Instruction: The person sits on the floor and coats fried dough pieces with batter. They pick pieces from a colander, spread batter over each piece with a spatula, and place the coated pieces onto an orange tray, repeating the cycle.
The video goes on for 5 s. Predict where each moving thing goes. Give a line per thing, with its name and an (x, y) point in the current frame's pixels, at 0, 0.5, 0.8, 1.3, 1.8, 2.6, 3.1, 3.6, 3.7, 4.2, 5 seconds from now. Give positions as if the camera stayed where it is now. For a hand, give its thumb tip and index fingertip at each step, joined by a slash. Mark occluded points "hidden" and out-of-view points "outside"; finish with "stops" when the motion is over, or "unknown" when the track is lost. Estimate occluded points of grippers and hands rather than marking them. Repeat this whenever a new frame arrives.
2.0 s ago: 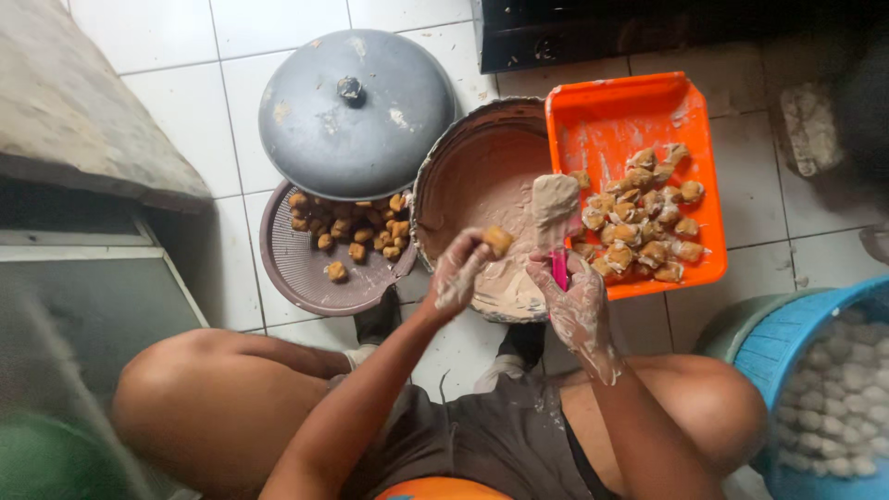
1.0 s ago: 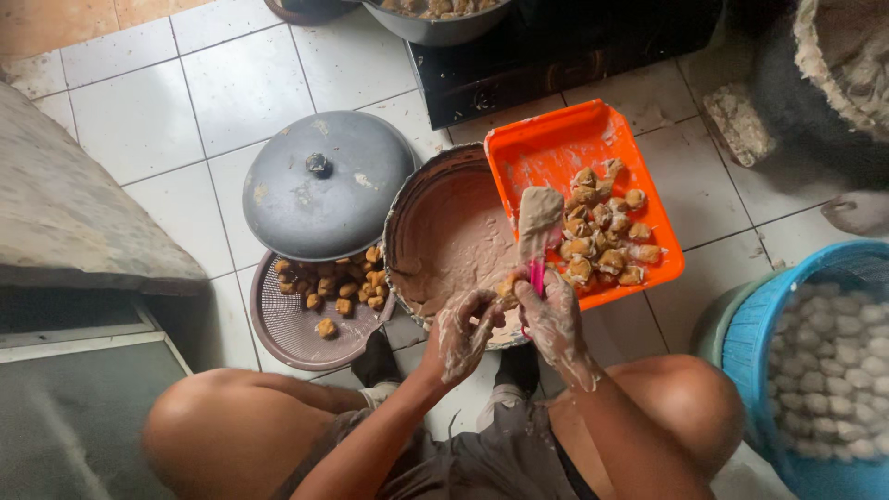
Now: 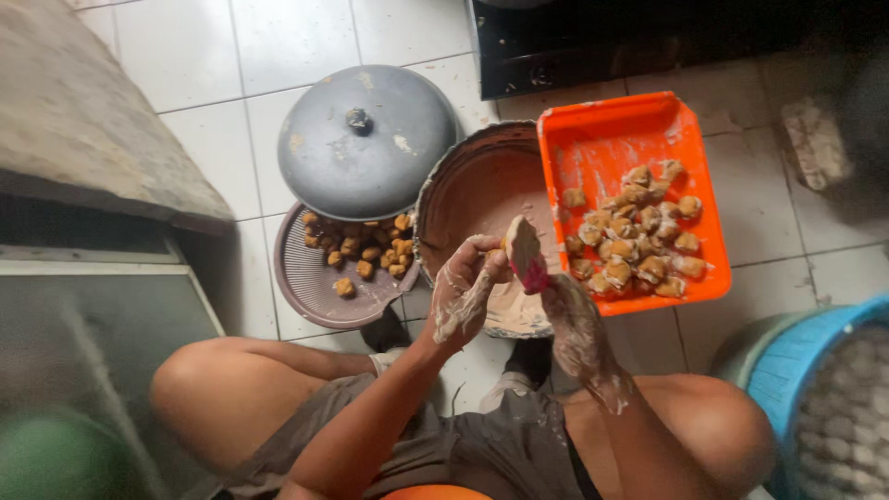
pink spatula: (526, 258) (518, 250) (515, 258) (622, 232) (649, 221) (477, 280) (465, 292) (512, 258) (514, 258) (516, 256) (529, 268)
fried dough piece: (503, 251) (475, 268) (474, 253) (438, 253) (499, 224) (590, 182) stops
fried dough piece: (343, 287) (343, 287) (343, 287) (343, 287) (343, 287) (369, 298) (371, 300) (486, 305) (489, 303) (490, 315) (475, 256)
left hand: (501, 257)/(505, 252) (460, 267)/(484, 243) (481, 277)/(475, 241) (439, 266)/(442, 253) (537, 250)/(528, 226) (382, 297)/(381, 295) (384, 301)/(377, 293) (482, 310)/(484, 294) (483, 315)/(488, 298) (484, 319)/(489, 305) (476, 262)/(473, 257)
right hand: (547, 289)/(536, 286) (542, 282)/(539, 275) (540, 284)/(547, 276) (638, 266)/(613, 271) (646, 262)/(612, 265) (475, 290)/(479, 276) (487, 312)/(477, 305) (488, 314)/(500, 298) (487, 317)/(502, 302) (503, 310)/(506, 300) (548, 292)/(516, 303)

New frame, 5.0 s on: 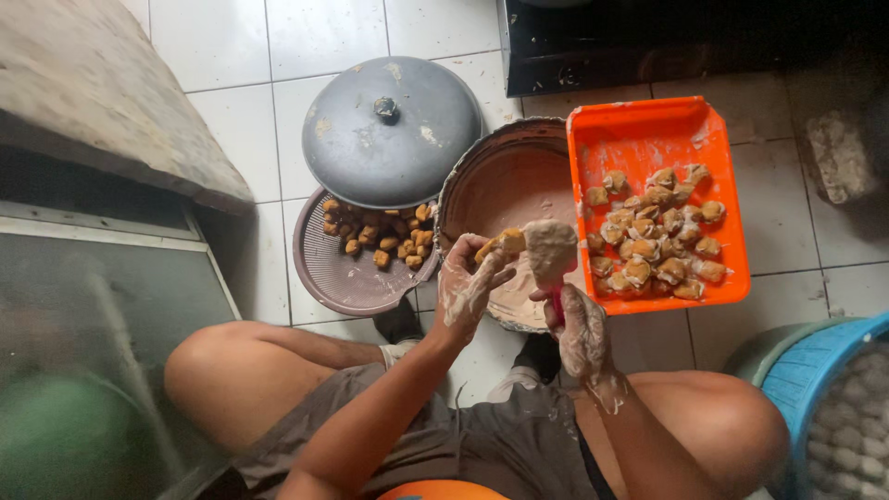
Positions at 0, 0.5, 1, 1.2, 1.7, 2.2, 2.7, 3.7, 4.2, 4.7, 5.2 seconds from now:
pink spatula: (551, 262) (544, 253) (543, 257) (513, 274) (643, 240) (519, 248) (525, 270) (552, 255) (567, 267) (600, 258) (610, 251)
fried dough piece: (503, 244) (518, 264) (478, 241) (474, 241) (559, 249) hidden hidden hidden hidden hidden hidden
fried dough piece: (381, 258) (381, 258) (381, 258) (381, 258) (381, 258) (381, 258) (381, 259) (381, 260) (448, 253) (543, 302) (527, 298)
left hand: (500, 252)/(496, 248) (508, 294)/(516, 234) (493, 258)/(486, 223) (486, 257)/(482, 228) (567, 259)/(566, 260) (394, 250)/(391, 254) (402, 271)/(404, 234) (388, 263)/(387, 248) (429, 267)/(447, 246) (552, 307)/(545, 288) (540, 289)/(541, 293)
right hand: (570, 286)/(536, 296) (565, 281)/(562, 274) (564, 285)/(571, 276) (540, 302)/(533, 295) (647, 282)/(604, 287) (538, 289)/(536, 284) (535, 290)/(543, 276) (554, 303)/(555, 297) (536, 321)/(545, 311) (551, 302)/(559, 298) (563, 295)/(571, 288)

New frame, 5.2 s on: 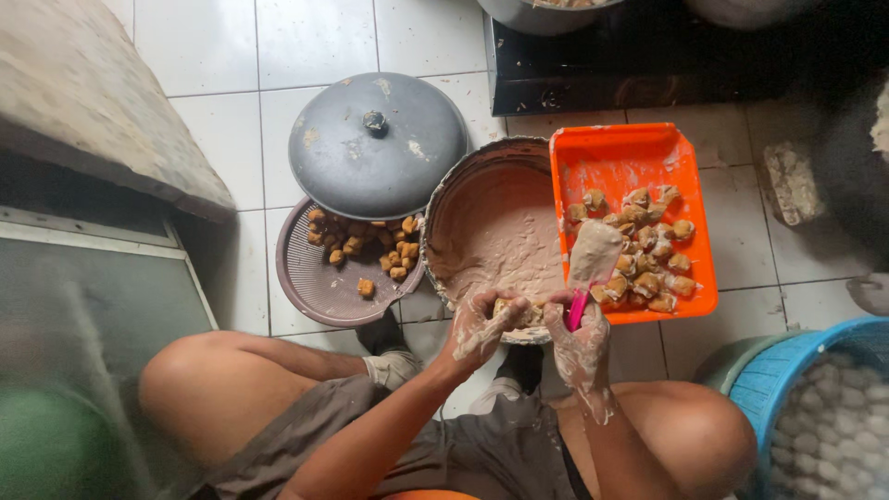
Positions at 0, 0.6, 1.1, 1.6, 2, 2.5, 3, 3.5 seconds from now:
pink spatula: (590, 265) (536, 286) (528, 267) (527, 282) (536, 283) (510, 288) (647, 264) (597, 260)
fried dough piece: (511, 310) (497, 280) (507, 289) (492, 257) (486, 245) (517, 253) (515, 292) hidden
left hand: (524, 301)/(524, 304) (509, 274)/(503, 280) (497, 299)/(506, 249) (493, 273)/(490, 253) (472, 261)/(470, 226) (488, 262)/(512, 231) (511, 308)/(511, 268) (463, 253)/(459, 226)
right hand: (546, 307)/(553, 300) (556, 307)/(527, 326) (560, 301)/(550, 305) (554, 308)/(562, 300) (560, 311)/(549, 317) (538, 314)/(538, 315) (641, 297)/(610, 303) (588, 308)/(570, 304)

